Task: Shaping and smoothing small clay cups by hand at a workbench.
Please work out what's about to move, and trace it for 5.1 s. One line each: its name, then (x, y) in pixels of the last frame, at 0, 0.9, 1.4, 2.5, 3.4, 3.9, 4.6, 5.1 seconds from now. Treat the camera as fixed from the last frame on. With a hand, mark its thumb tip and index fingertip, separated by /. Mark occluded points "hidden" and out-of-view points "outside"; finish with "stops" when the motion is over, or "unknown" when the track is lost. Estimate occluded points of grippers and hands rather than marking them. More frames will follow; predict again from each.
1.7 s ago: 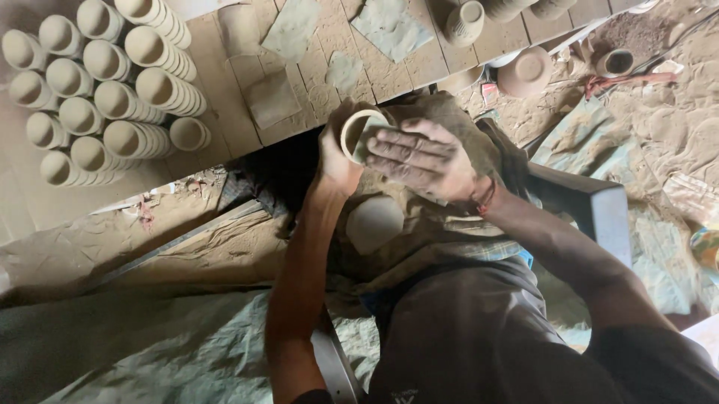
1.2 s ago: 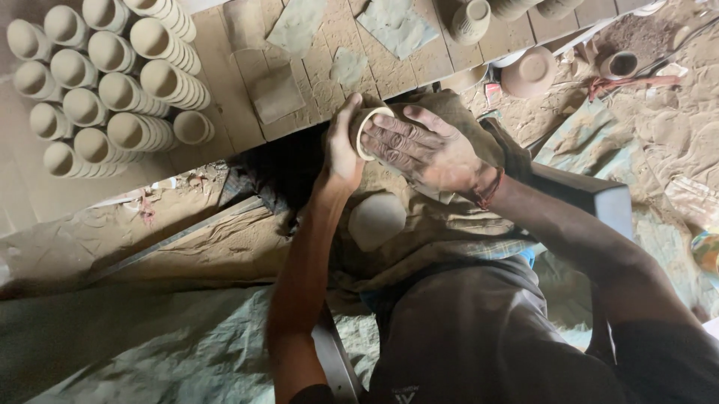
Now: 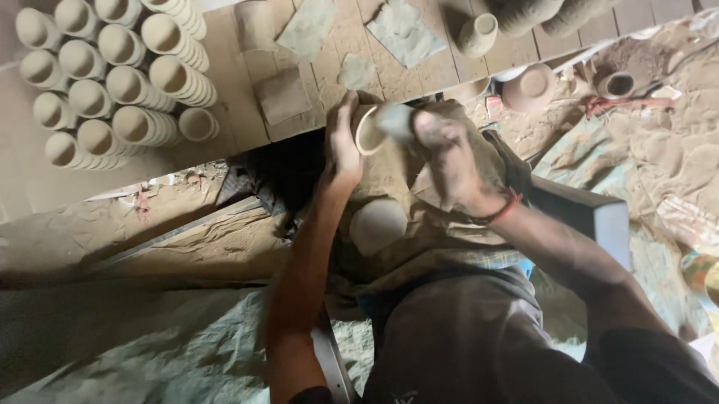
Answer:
small clay cup: (365, 129) (372, 118) (375, 131) (375, 127) (352, 120) (364, 129) (373, 126) (361, 117)
small grey-green sandpaper piece: (394, 121) (400, 134) (403, 140) hidden (405, 121) (372, 134) (384, 128) hidden
left hand: (348, 96)/(376, 105) (359, 107)/(379, 100) (372, 113)/(383, 105) (359, 98)/(381, 99) (338, 88)/(356, 88) (347, 93)/(375, 100) (355, 89)/(378, 102) (337, 89)/(359, 87)
right hand: (412, 125)/(387, 125) (388, 147)/(380, 143) (402, 133)/(384, 148) (393, 160)/(386, 156) (426, 109)/(406, 118) (408, 110)/(385, 98) (397, 155)/(377, 142) (435, 124)/(413, 104)

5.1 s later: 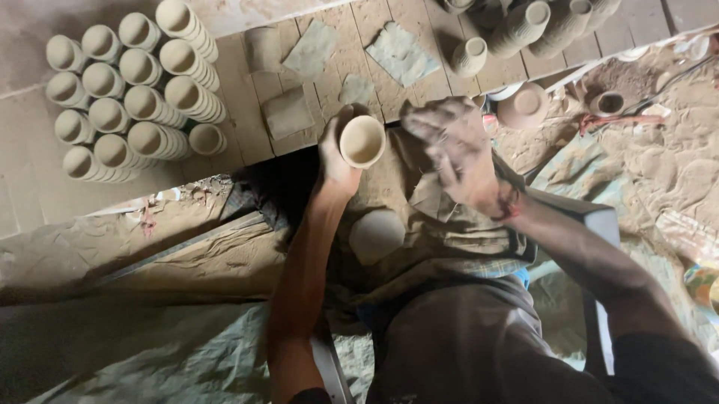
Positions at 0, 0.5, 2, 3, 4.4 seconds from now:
small clay cup: (362, 140) (364, 145) (381, 152) (371, 143) (367, 152)
small grey-green sandpaper piece: hidden hidden (405, 157) hidden (388, 169)
left hand: (339, 115)/(360, 113) (352, 113)/(374, 125) (381, 138)/(388, 128) (364, 117)/(377, 122) (360, 123)/(375, 125)
right hand: (431, 144)/(410, 126) (392, 173)/(375, 182) (403, 151)/(391, 155) (385, 170)/(379, 162) (381, 159)/(371, 152)

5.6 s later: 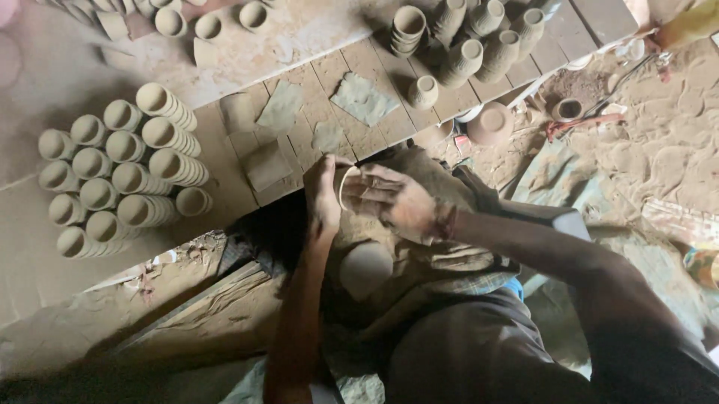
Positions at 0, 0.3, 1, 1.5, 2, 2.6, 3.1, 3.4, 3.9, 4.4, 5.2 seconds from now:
small clay cup: (346, 189) (339, 184) (354, 184) (345, 182) (352, 187) (318, 163) (334, 184) stops
small grey-green sandpaper piece: hidden hidden (378, 187) (370, 187) (359, 187) (396, 142) (342, 183) (343, 178) (345, 169) (348, 158) hidden
left hand: (326, 159)/(346, 165) (329, 165)/(341, 163) (350, 175)/(356, 165) (328, 157)/(348, 158) (339, 157)/(358, 164) (312, 147)/(321, 149) (316, 158)/(339, 157) (317, 163)/(335, 160) (316, 157)/(335, 161) (306, 163)/(330, 154) (306, 159)/(327, 161)
right hand: (370, 206)/(351, 201) (363, 201)/(360, 210) (375, 199)/(375, 212) (396, 200)/(370, 175) (385, 189)/(357, 188) (414, 144)/(401, 142) (365, 191)/(341, 185) (353, 212)/(335, 200) (353, 210)/(334, 197) (362, 179)/(348, 166) (340, 216)/(324, 196)

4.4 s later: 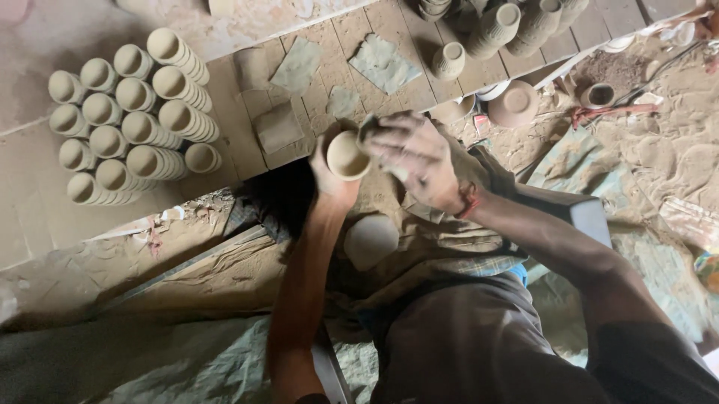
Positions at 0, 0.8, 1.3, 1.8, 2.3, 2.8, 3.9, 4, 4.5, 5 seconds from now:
small clay cup: (347, 155) (349, 154) (346, 153) (350, 160) (352, 152) (351, 153) (367, 161) (356, 148) (377, 170) (353, 153)
small grey-green sandpaper piece: (370, 132) hidden hidden (357, 160) (376, 159) hidden (387, 165) (385, 166) (381, 169) (382, 156)
left hand: (323, 132)/(349, 125) (324, 128)/(346, 133) (321, 125)/(344, 128) (331, 129)/(349, 131) (337, 134)/(351, 129) (341, 130)/(356, 132) (373, 150)/(371, 143) (351, 137)/(365, 135) (384, 150)/(383, 141) (345, 125)/(361, 129)
right hand: (382, 157)/(369, 141) (354, 193)/(340, 169) (373, 184)/(359, 169) (379, 170)/(354, 160) (370, 189)/(367, 190) (371, 199)/(360, 178) (380, 164)/(370, 177) (378, 174)/(373, 173) (381, 155)/(371, 156) (386, 186)/(373, 173)

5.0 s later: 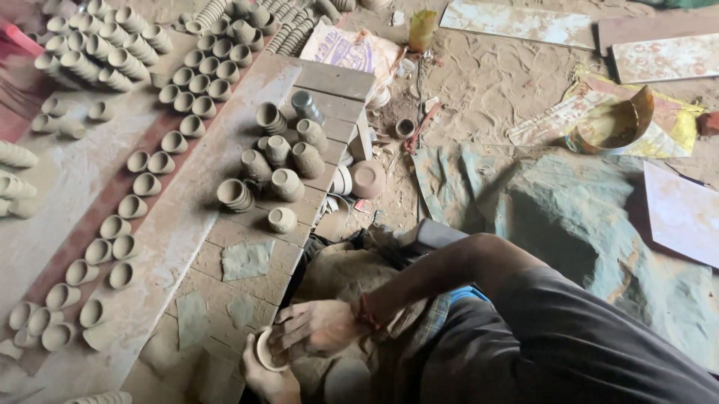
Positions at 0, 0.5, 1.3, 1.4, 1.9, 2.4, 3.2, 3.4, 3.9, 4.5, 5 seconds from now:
small clay cup: (271, 348) (256, 353) (264, 359) (282, 345) (256, 348) (262, 360) (248, 357) (251, 359) (255, 362) (252, 358) (242, 362)
small grey-green sandpaper piece: (279, 340) (283, 351) (288, 341) (289, 340) (282, 254) (267, 290) (248, 369) (248, 316) (264, 358) (261, 351) (250, 320)
left hand: (246, 338)/(262, 326) (262, 350)/(258, 336) (249, 351)/(263, 338) (253, 337)/(269, 330) (224, 350)/(247, 329) (223, 356)/(256, 334) (212, 356)/(234, 340) (217, 359)/(231, 342) (224, 353)/(241, 339) (221, 351)/(245, 339) (209, 364)/(224, 346)
right hand: (301, 357)/(284, 358) (286, 356)/(280, 358) (307, 361)/(293, 365) (315, 335)/(295, 351) (296, 255)/(286, 261) (290, 301)/(269, 294) (267, 369)/(257, 368) (266, 328)/(255, 331) (287, 354)/(254, 365) (283, 355)/(265, 360) (270, 328)/(264, 333)

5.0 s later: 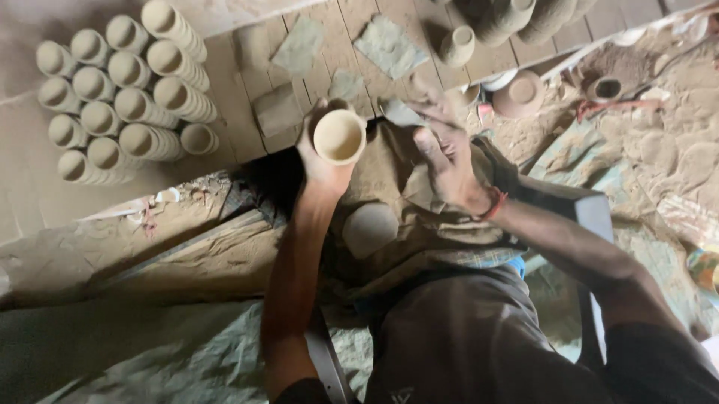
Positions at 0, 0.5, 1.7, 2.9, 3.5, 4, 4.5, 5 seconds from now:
small clay cup: (339, 136) (350, 146) (347, 143) (336, 135) (337, 138) (319, 129) (325, 135) (338, 143)
small grey-green sandpaper piece: (402, 113) (359, 149) (390, 125) (384, 136) (347, 140) (374, 133) (409, 93) hidden
left hand: (314, 110)/(338, 107) (335, 112)/(357, 120) (325, 108)/(349, 113) (351, 114)/(338, 116) (317, 105)/(337, 107) (326, 107)/(325, 106) (298, 111)/(324, 104) (325, 121)/(343, 115)
right hand: (416, 140)/(398, 137) (371, 170)/(354, 152) (399, 145)/(384, 128) (399, 140)/(392, 157) (385, 117)/(354, 116) (406, 120)/(383, 125) (444, 99)/(416, 97) (354, 161)/(347, 161)

